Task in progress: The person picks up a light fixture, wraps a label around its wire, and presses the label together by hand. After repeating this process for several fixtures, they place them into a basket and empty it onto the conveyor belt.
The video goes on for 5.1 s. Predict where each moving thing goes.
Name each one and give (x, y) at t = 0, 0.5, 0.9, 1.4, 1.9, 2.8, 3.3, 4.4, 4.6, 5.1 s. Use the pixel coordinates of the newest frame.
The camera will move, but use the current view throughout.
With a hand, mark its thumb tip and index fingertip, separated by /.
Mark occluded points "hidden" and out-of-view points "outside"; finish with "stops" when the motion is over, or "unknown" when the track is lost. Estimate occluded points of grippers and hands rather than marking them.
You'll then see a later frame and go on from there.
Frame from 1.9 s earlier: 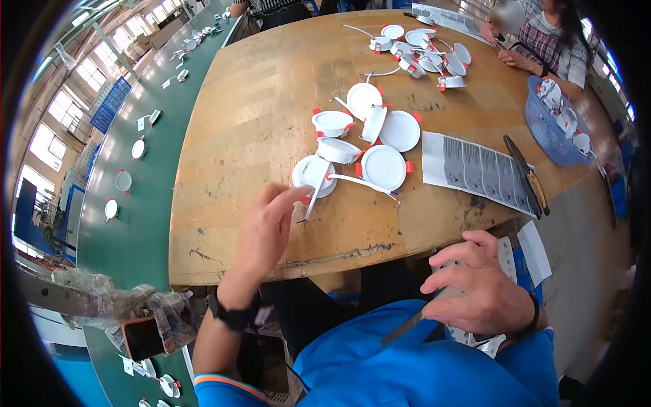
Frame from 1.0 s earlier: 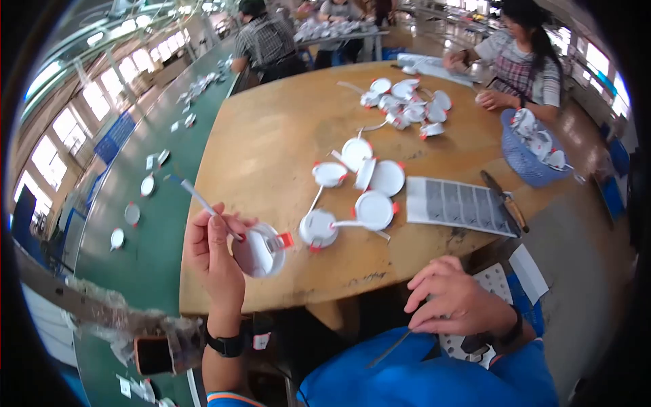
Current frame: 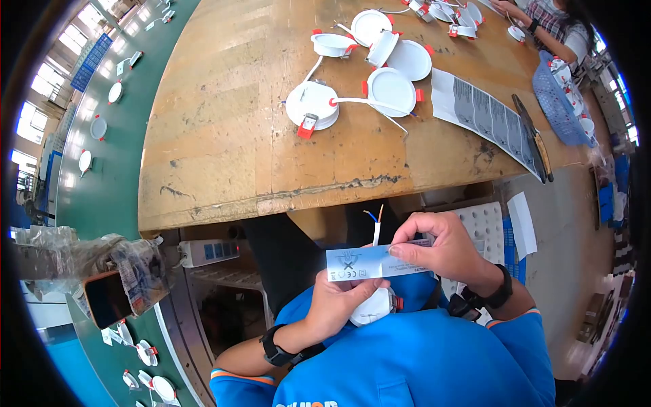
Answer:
white round light fixture with red clips and wire: (372, 305) (375, 299) (373, 298) (373, 297) (376, 298) (383, 301) (375, 283) (358, 288) (356, 291) (353, 295)
silver printed label: (376, 261) (376, 252) (375, 252) (374, 252) (374, 251) (404, 260) (385, 228) (351, 226) (353, 232) (350, 241)
left hand: (379, 283)/(377, 256) (373, 266)/(378, 255) (372, 259)/(380, 254) (368, 256)/(378, 252) (372, 258)/(378, 254) (389, 269)/(399, 258) (375, 265)/(365, 250) (343, 255)/(349, 238) (344, 259)/(350, 243) (342, 267)/(346, 252)
right hand: (395, 253)/(397, 248) (394, 244)/(394, 239) (392, 244)/(394, 239) (391, 244)/(392, 239) (393, 245)/(394, 240) (412, 252)/(411, 247) (420, 223)/(433, 226) (376, 270)/(386, 258) (373, 275)/(383, 262) (364, 280)/(371, 269)

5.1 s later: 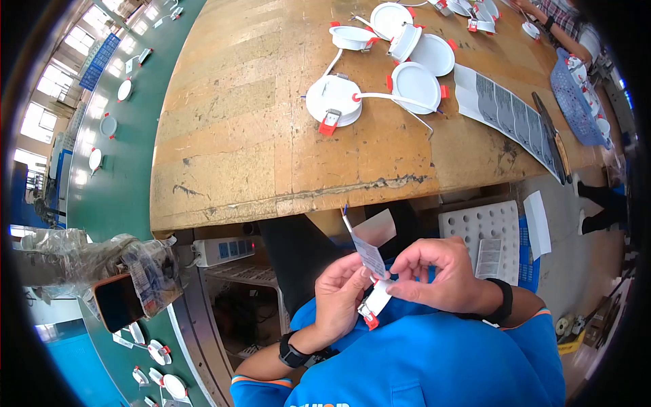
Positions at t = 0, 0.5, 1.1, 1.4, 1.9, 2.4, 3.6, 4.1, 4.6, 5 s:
white round light fixture with red clips and wire: (376, 300) (377, 303) (376, 304) (377, 303) (377, 303) (377, 303) (378, 304) (379, 305) (382, 308) (386, 312)
silver printed label: (373, 243) (370, 248) (370, 245) (370, 245) (371, 244) (371, 246) (371, 248) (370, 249) (379, 253) (386, 261)
left hand: (365, 271)/(370, 255) (354, 274)/(363, 257) (350, 273)/(360, 261) (350, 271)/(361, 262) (351, 270)/(362, 261) (350, 271)/(362, 262) (351, 274)/(362, 265) (352, 277)/(363, 267) (357, 279)/(371, 270) (371, 291)/(382, 284)
right hand: (390, 286)/(397, 274) (394, 268)/(393, 270) (399, 253)/(397, 256) (400, 252)/(398, 256) (400, 250)/(399, 256) (399, 250)/(398, 256) (398, 251)/(399, 258) (398, 249)/(396, 254) (409, 248)/(402, 231) (402, 244)/(397, 239)

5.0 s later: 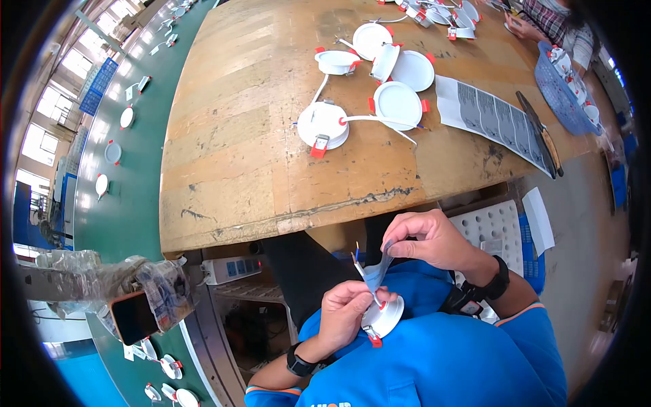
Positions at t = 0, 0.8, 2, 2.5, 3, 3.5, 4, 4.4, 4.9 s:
white round light fixture with red clips and wire: (382, 315) (381, 296) (399, 319) (400, 315) (386, 310) (390, 311) (401, 309) (385, 310) (385, 313)
silver printed label: (377, 269) (385, 241) (382, 278) (380, 281) (386, 269) (388, 269) (383, 272) (388, 270) (388, 271)
left hand: (367, 297)/(377, 290) (393, 276)/(385, 271) (399, 301)/(411, 285) (399, 298)/(406, 285) (398, 291)/(409, 278) (401, 286)/(411, 277) (401, 290)/(410, 276) (398, 287)/(406, 272) (403, 290)/(409, 273)
right hand: (391, 252)/(387, 247) (426, 250)/(419, 245) (413, 281)/(402, 282) (406, 286)/(402, 284) (404, 269)/(401, 272) (405, 266)/(400, 271) (403, 271)/(402, 272) (405, 261)/(406, 264) (410, 264)/(408, 268)

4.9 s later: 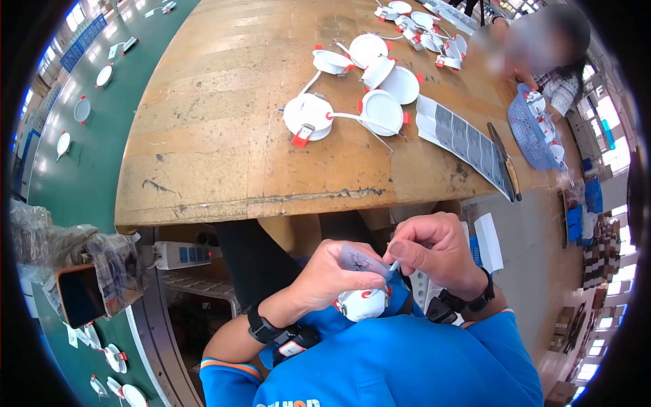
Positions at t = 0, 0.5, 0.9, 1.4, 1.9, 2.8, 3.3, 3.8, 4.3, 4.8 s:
white round light fixture with red clips and wire: (363, 302) (363, 303) (361, 303) (362, 302) (371, 298) (377, 288) (380, 294) (377, 298) (374, 294) (365, 286)
silver printed label: (363, 263) (362, 263) (368, 261) (367, 260) (366, 252) (374, 243) (377, 244) (364, 247) (351, 248) (356, 237)
left hand: (378, 281)/(383, 266) (381, 277)/(384, 274) (373, 286)/(380, 271) (375, 280)/(384, 271) (386, 266)/(389, 259) (363, 243)/(377, 247) (354, 245)/(375, 248) (375, 264)/(379, 260) (366, 259)/(369, 255) (368, 247)/(372, 246)
right hand: (397, 250)/(389, 257) (391, 253)/(392, 265) (396, 242)/(392, 253) (395, 236)/(389, 249) (399, 233)/(395, 248) (406, 215)/(400, 229) (411, 217)/(402, 229) (401, 228)/(391, 239) (389, 253)/(391, 228) (424, 174)/(415, 184)

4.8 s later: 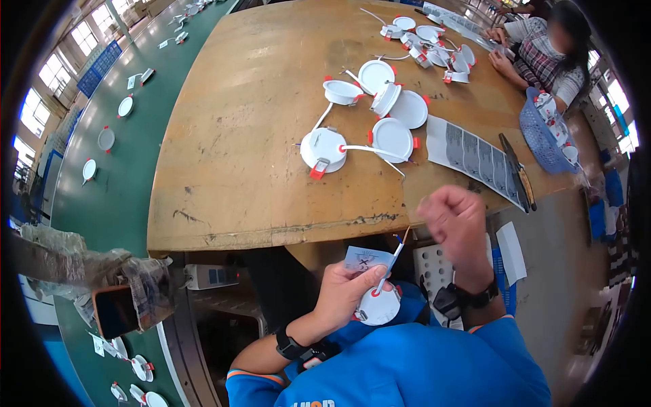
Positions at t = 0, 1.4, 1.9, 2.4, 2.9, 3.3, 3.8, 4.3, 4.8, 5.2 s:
white round light fixture with red clips and wire: (377, 304) (384, 309) (383, 309) (388, 305) (405, 292) (312, 344) (106, 367) (100, 366) hidden hidden
silver printed label: (369, 260) (376, 264) (379, 254) (387, 259) (399, 268) (283, 299) (93, 355) (101, 379) hidden hidden
left hand: (380, 270)/(385, 268) (379, 269)/(388, 270) (348, 253)/(382, 259) (363, 256)/(382, 256) (383, 297)/(388, 271) (321, 323)/(327, 313) (111, 342)/(111, 341) (233, 353)/(239, 352) (325, 258)/(339, 255) (383, 227)/(394, 222)
right hand: (426, 202)/(420, 211) (396, 245)/(399, 256) (410, 235)/(405, 240) (410, 244)/(405, 249) (421, 268)/(408, 273) (415, 257)/(385, 235) (389, 262)/(383, 254) (372, 268)/(362, 262) (457, 214)/(448, 212) (494, 198)/(500, 185)

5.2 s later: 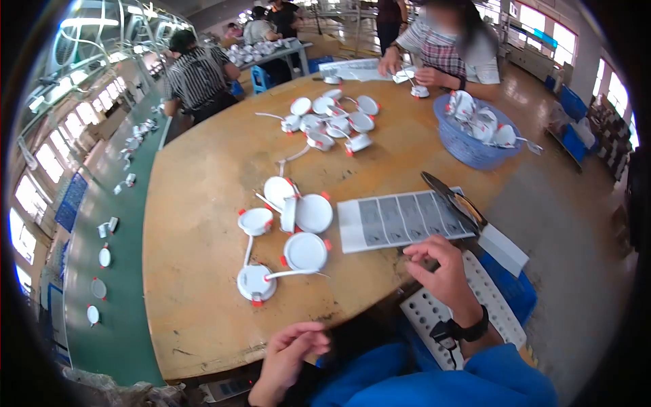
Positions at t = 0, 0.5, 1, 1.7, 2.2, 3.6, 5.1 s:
left hand: (309, 335)/(319, 326) (360, 241)/(371, 245) (360, 243)/(371, 247) (358, 237)/(368, 242) (359, 242)/(371, 242) (366, 246)/(375, 246) (366, 246)/(376, 249)
right hand: (410, 267)/(410, 252) (394, 246)/(394, 242) (391, 242)/(391, 238) (379, 243)/(380, 239) (373, 242)/(373, 236) (378, 238)/(381, 239) (379, 249)/(383, 246)

